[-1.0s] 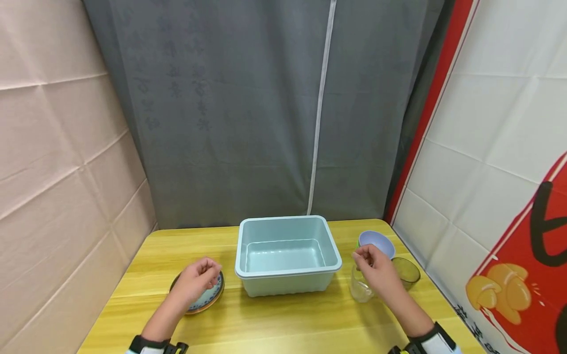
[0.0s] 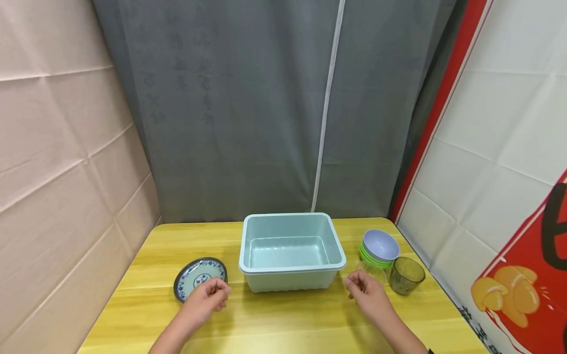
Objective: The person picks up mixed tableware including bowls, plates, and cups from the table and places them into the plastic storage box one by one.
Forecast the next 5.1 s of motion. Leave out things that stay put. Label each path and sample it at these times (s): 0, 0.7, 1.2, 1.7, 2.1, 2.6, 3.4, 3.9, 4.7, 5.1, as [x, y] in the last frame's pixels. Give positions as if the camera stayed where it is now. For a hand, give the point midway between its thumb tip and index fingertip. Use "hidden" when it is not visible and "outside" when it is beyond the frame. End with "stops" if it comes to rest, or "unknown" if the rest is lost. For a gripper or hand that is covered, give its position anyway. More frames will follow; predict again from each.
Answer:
blue and white patterned plate: [200, 278] [200, 278] [200, 278] [202, 281] [200, 282] [198, 282] [200, 291] [214, 294] [248, 296] [265, 291]
left hand: [227, 295] [184, 278] [173, 278] [171, 279] [169, 278] [167, 277] [174, 277] [191, 274] [225, 271] [240, 268]
right hand: [346, 284] [340, 296] [339, 299] [339, 299] [339, 300] [338, 299] [334, 298] [327, 293] [310, 291] [303, 286]

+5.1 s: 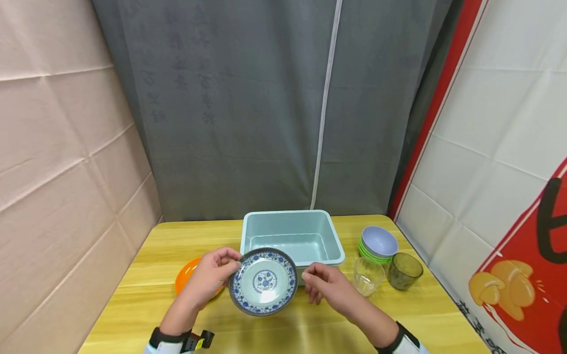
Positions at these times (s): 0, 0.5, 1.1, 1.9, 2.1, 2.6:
blue and white patterned plate: [264, 281] [275, 281] [278, 281] [281, 274] [285, 266] [289, 246]
left hand: [240, 264] [251, 264] [254, 263] [253, 259] [248, 258] [237, 256]
right hand: [302, 281] [301, 274] [303, 275] [305, 268] [309, 262] [312, 242]

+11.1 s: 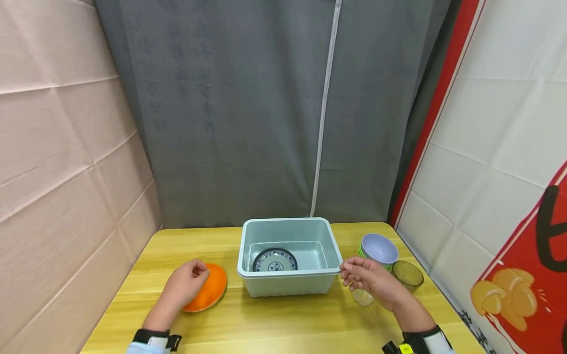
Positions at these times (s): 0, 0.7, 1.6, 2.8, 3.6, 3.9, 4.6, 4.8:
orange plate: [208, 289] [208, 289] [199, 285] [205, 270] [262, 278] [274, 279] [282, 275] [283, 273]
left hand: [205, 275] [183, 279] [175, 274] [184, 263] [241, 261] [254, 261] [262, 258] [261, 257]
right hand: [344, 271] [343, 275] [342, 281] [331, 266] [303, 270] [301, 271] [304, 268] [305, 266]

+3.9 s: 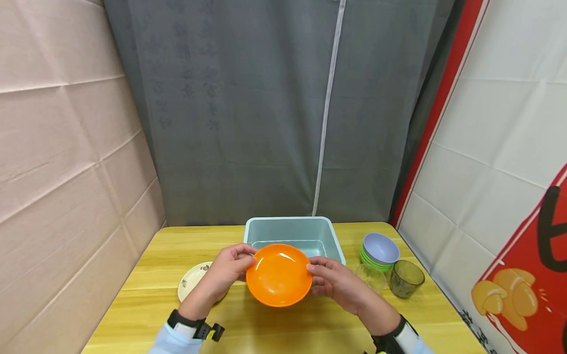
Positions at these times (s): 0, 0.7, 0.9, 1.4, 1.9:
orange plate: [279, 275] [287, 272] [288, 269] [295, 259] [301, 243]
left hand: [257, 258] [265, 256] [264, 255] [246, 250] [229, 255]
right hand: [304, 269] [307, 266] [307, 264] [315, 257] [320, 241]

